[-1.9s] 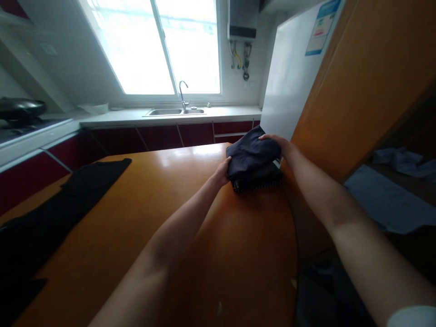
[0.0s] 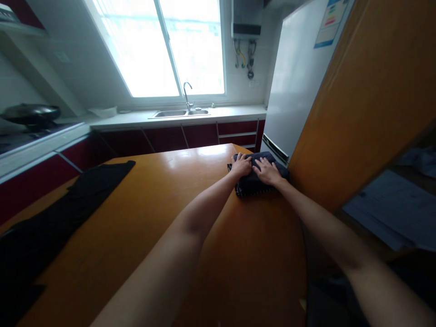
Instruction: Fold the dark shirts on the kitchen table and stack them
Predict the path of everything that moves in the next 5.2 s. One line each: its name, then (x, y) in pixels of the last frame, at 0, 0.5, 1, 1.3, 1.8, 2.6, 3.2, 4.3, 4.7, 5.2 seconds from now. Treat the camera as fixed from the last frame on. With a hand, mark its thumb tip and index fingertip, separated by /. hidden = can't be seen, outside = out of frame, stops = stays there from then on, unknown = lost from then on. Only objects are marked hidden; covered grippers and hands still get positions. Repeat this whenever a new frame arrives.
black polo shirt with striped sleeve: (58, 220) (58, 220) (58, 220) (58, 220) (58, 220) (55, 239) (98, 237) (49, 238) (72, 237) (174, 252)
left hand: (253, 163)/(254, 159) (220, 187)/(219, 178) (154, 238)/(156, 224) (146, 249)/(152, 237) (63, 265)/(71, 251) (78, 255)/(77, 237) (161, 265)/(169, 256) outside/(0, 286) (89, 282)/(87, 263) (163, 278)/(169, 259)
right hand: (255, 165)/(258, 159) (241, 196)/(238, 185) (197, 221)/(200, 210) (196, 227)/(198, 215) (199, 230)/(200, 218) (199, 231)/(201, 219) (197, 231)/(198, 221) (196, 233)/(195, 223) (196, 233)/(195, 223) (204, 219)/(200, 217)

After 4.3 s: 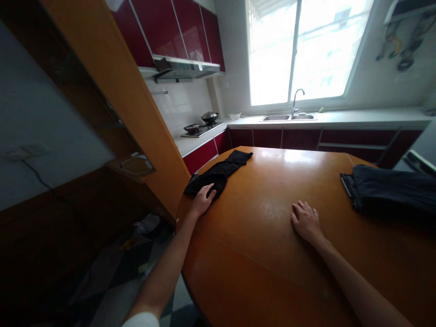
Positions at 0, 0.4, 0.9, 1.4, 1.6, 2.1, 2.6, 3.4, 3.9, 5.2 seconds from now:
black polo shirt with striped sleeve: (217, 174) (222, 179) (276, 219) (263, 222) (246, 214) (249, 208) (244, 210) (266, 218) (269, 230) (273, 263)
left hand: (213, 192)/(212, 184) (233, 202)/(233, 193) (281, 221)/(283, 215) (236, 172)/(238, 169) (215, 177)/(212, 170) (263, 225)/(272, 216) (242, 191)/(245, 191) (250, 230)/(251, 232) (232, 190)/(232, 184) (234, 195)/(230, 197)
right hand: (294, 213)/(292, 206) (293, 213)/(292, 206) (306, 206)/(300, 203) (300, 207)/(294, 205) (298, 207)/(293, 206) (296, 212)/(289, 218) (266, 258)/(270, 225) (330, 229)/(310, 215) unknown

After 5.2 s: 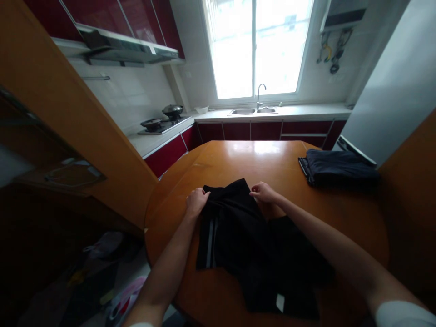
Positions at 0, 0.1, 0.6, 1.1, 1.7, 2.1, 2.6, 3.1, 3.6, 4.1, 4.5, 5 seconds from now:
black polo shirt with striped sleeve: (252, 247) (252, 246) (257, 244) (260, 204) (257, 203) (252, 205) (250, 216) (250, 216) (250, 210) (250, 209) (253, 210) (253, 206)
left hand: (210, 192)/(205, 194) (209, 192)/(203, 189) (221, 174)/(220, 171) (230, 186)/(233, 179) (216, 227)/(222, 231) (188, 224)/(191, 225) (216, 193)/(218, 190) (226, 192)/(228, 186) (227, 192)/(229, 186) (227, 192)/(229, 186) (221, 183)/(219, 177) (223, 161)/(225, 159)

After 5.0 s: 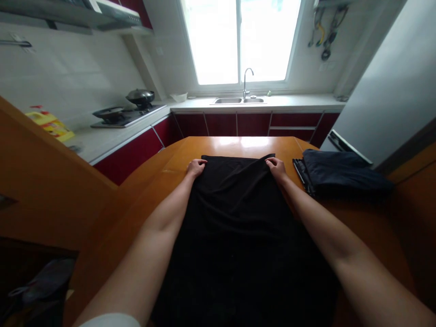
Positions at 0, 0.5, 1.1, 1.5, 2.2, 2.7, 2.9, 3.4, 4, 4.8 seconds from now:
black polo shirt with striped sleeve: (242, 232) (238, 226) (239, 221) (234, 223) (234, 223) (234, 223) (234, 223) (234, 223) (235, 236) (232, 232)
left hand: (204, 164)/(207, 162) (201, 160)/(201, 153) (210, 160)/(212, 155) (220, 162)/(219, 156) (229, 201)/(234, 189) (229, 258)/(240, 237) (221, 272)/(230, 248) outside/(250, 295) (256, 309)/(266, 283) (277, 245)/(280, 230)
right hand: (268, 160)/(265, 161) (267, 156)/(266, 154) (271, 156)/(268, 154) (270, 156)/(268, 154) (265, 163)/(262, 158) (250, 223)/(248, 207) (282, 239)/(277, 219) (315, 239)/(319, 224) (328, 243)/(332, 246) (278, 207)/(278, 209)

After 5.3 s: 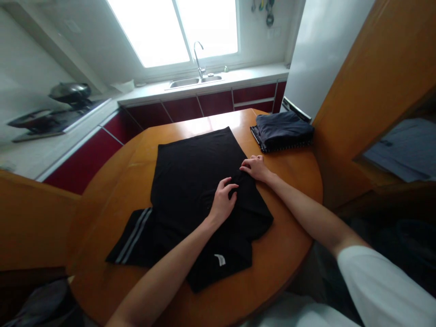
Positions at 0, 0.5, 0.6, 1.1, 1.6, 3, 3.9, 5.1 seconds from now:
black polo shirt with striped sleeve: (201, 193) (203, 194) (203, 194) (203, 194) (203, 194) (203, 194) (203, 194) (218, 191)
left hand: (235, 191)/(239, 186) (256, 219)/(265, 203) (257, 223)/(267, 207) (237, 192)/(242, 183) (236, 193)/(237, 180) (240, 214)/(247, 202) (240, 271)/(253, 262) (115, 243)/(110, 249)
right hand: (241, 165)/(243, 167) (244, 165)/(240, 159) (242, 168)/(241, 160) (248, 168)/(240, 162) (258, 179)/(261, 169) (269, 246)/(253, 233) (260, 252)/(245, 243) (202, 211)/(195, 205)

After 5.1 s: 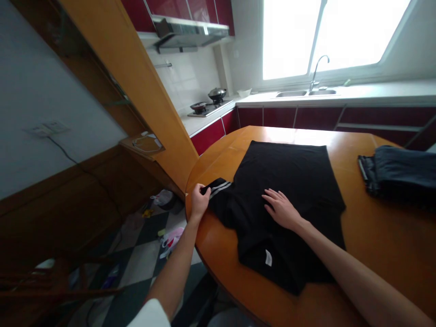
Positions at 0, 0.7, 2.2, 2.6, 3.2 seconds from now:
left hand: (209, 187)/(206, 189) (240, 193)/(239, 191) (227, 227)/(227, 206) (243, 248)/(242, 238) (246, 258)/(252, 259)

